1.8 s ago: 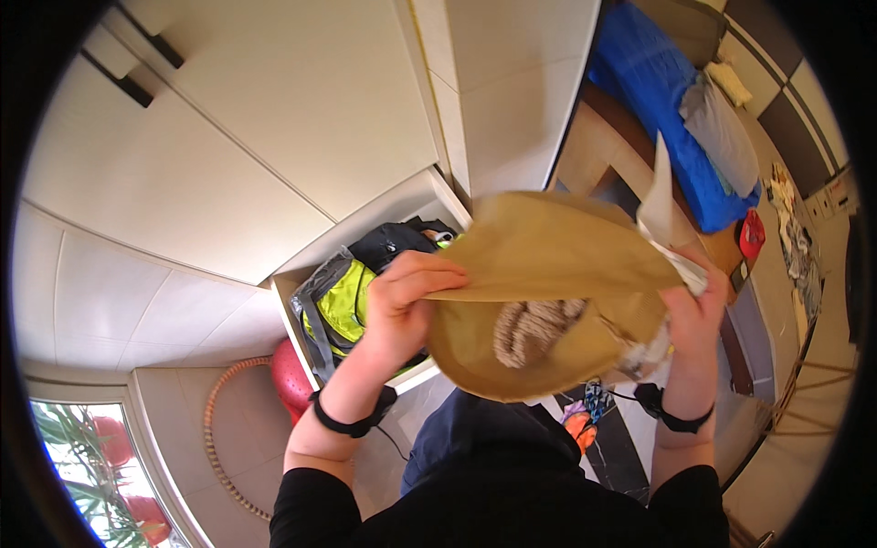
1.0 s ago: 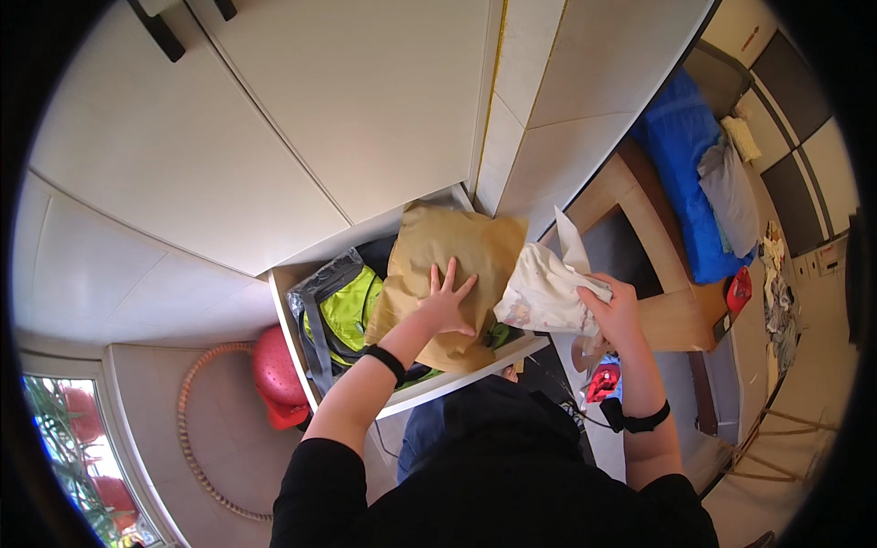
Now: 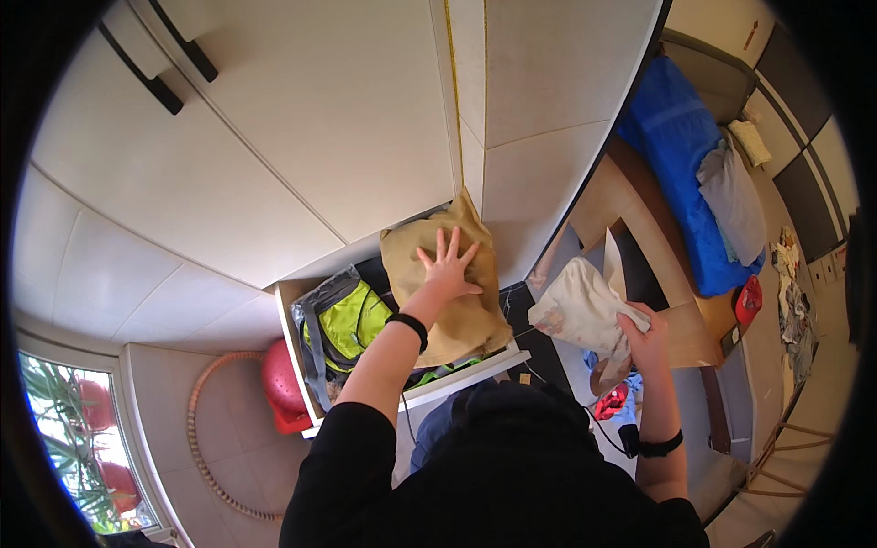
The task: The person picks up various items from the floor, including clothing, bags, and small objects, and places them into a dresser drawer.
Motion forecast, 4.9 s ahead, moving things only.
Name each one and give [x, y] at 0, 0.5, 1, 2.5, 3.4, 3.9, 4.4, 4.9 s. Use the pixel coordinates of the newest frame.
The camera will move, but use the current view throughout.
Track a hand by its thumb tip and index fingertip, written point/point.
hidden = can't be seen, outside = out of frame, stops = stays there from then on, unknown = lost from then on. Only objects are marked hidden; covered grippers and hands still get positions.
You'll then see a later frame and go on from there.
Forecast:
tan fabric bag: [445, 285] [435, 284] [442, 292] [405, 316] [425, 288] [437, 282] stops
white printed cloth bag: [581, 308] [551, 322] [550, 308] [385, 265] [346, 303] [344, 296] [353, 307] [353, 307]
left hand: [476, 295]/[474, 244] [462, 289]/[460, 267] [416, 266]/[414, 268] [434, 342]/[443, 329] [374, 352]/[366, 304] [366, 341]/[365, 313] [497, 335]/[497, 326] [571, 394]/[569, 386]
right hand: [619, 318]/[622, 309] [592, 354]/[594, 343] [596, 332]/[599, 321] [438, 260]/[435, 249] [457, 363]/[455, 342] [476, 389]/[461, 358] [550, 401]/[555, 383] [588, 476]/[591, 472]

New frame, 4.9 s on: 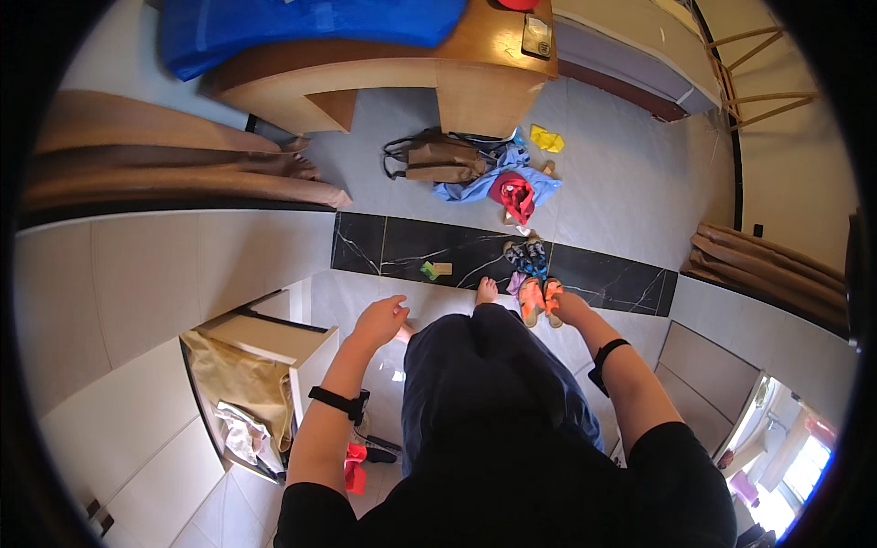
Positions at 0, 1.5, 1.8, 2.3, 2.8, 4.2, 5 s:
dark red cap: [513, 195] [513, 219] [474, 266] [474, 263] [457, 266] [527, 304] [404, 431]
black and white cords: [482, 142] [482, 142] [482, 142] [482, 142] [477, 154] [468, 215] [350, 412]
light blue shirt: [493, 181] [503, 201] [480, 225] [474, 232] stops
left hand: [408, 309]/[405, 298] [454, 282]/[453, 281] [478, 276]/[463, 260] [461, 270]/[460, 271] [441, 274]/[441, 275] [501, 295]/[503, 271] [372, 414]/[377, 399]
right hand: [553, 310]/[553, 301] [500, 231]/[497, 228] [479, 271]/[473, 259] [480, 187]/[480, 186] [491, 185]/[493, 173] [475, 275]/[474, 268] [418, 375]/[408, 364]

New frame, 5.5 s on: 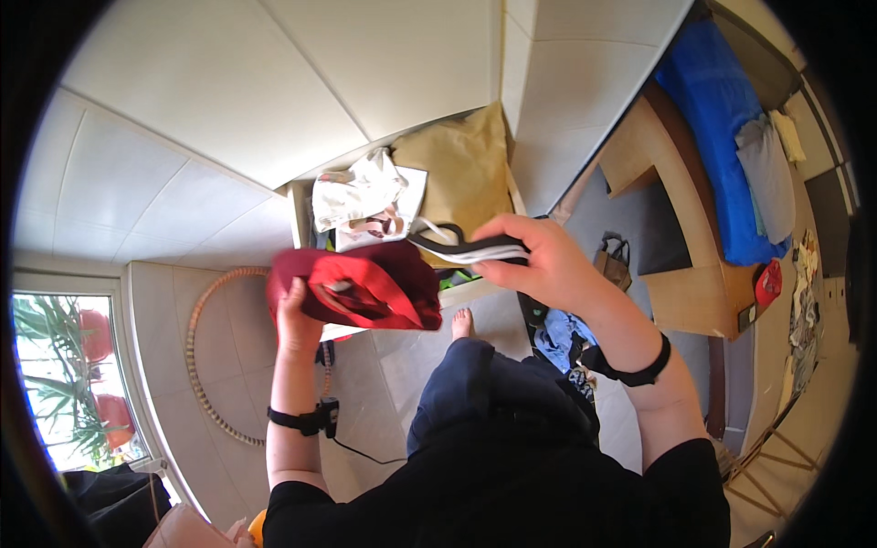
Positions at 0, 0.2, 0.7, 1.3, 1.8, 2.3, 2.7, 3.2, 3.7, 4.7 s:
dark red cap: [359, 286] [290, 261] [339, 241] [366, 226] [360, 220] [347, 214] stops
black and white cords: [466, 248] [375, 243] [439, 284] [450, 279] [439, 280] stops
brown tote bag with dark handles: [612, 267] [612, 267] [612, 267] [612, 267] [612, 267] [612, 267] [612, 267] [612, 267] [612, 267] [675, 285]
left hand: [299, 277]/[312, 262] [232, 281]/[249, 261] [296, 257]/[301, 245] [395, 280]/[396, 249] [419, 267]/[422, 234] [554, 341]/[561, 335] [538, 345]/[539, 339] [520, 351]/[516, 348] [538, 354]/[533, 350] [584, 363]/[576, 353]
right hand: [487, 271]/[482, 249] [406, 253]/[399, 240] [471, 289]/[467, 278] [508, 286]/[506, 270] [608, 331]/[614, 315] [586, 378]/[588, 371] [566, 373]/[568, 371] [547, 343]/[548, 340] [558, 344]/[550, 345] [657, 331]/[657, 325]

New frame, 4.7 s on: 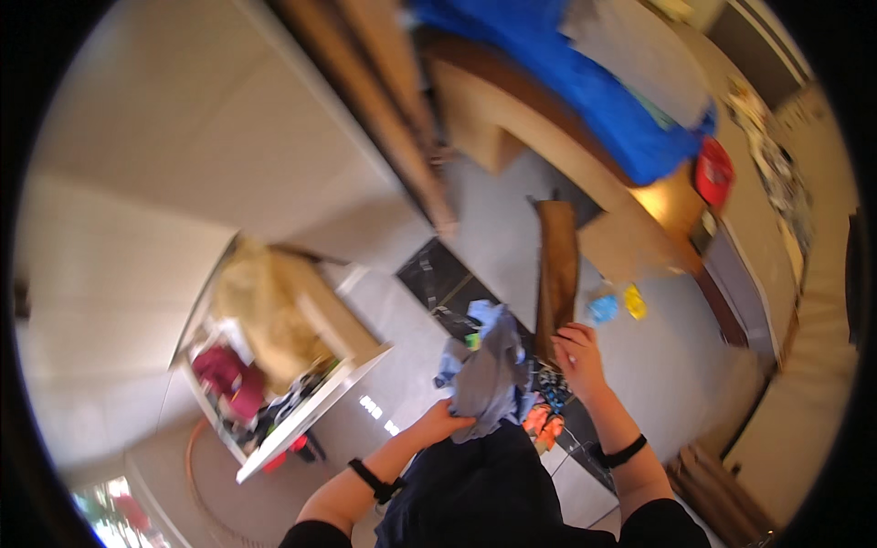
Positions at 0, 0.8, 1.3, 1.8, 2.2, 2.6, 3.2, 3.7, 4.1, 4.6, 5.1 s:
brown tote bag with dark handles: [556, 277] [211, 402] stops
light blue shirt: [486, 373] [410, 419] [325, 389] [317, 347] [264, 347] [215, 340] [283, 371] [323, 374] [304, 378] [311, 382] [307, 391]
left hand: [475, 420]/[471, 404] [335, 450]/[336, 418] [253, 442]/[250, 423] [212, 407]/[209, 371] [277, 454]/[220, 374] [187, 401]/[181, 371] [265, 430]/[239, 400] [299, 427]/[290, 401] [286, 428]/[278, 404] [304, 410]/[294, 367] [308, 413]/[299, 373]
right hand: [557, 346]/[554, 339] [176, 426]/[168, 400] [308, 416]/[296, 356] [306, 359]/[305, 343] [154, 426]/[150, 383] [240, 428]/[207, 351] [305, 405]/[274, 393] [344, 374]/[337, 355] [339, 373]/[316, 347] [325, 374]/[329, 337] [265, 292]/[286, 249]

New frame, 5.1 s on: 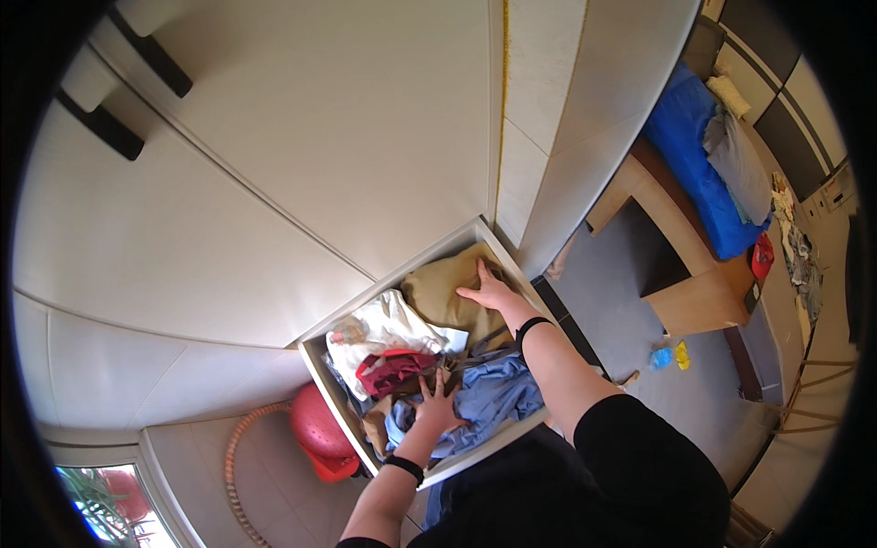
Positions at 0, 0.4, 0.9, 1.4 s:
tan fabric bag: [456, 295] [458, 292] [477, 292] [477, 292]
light blue shirt: [473, 401] [476, 399] [526, 392] [526, 392]
left hand: [469, 424]/[462, 383] [460, 424]/[454, 385] [508, 388]/[489, 379] [601, 412]/[596, 402]
right hand: [459, 294]/[481, 257] [472, 312]/[483, 284] [643, 420]/[644, 414] [627, 453]/[627, 450]

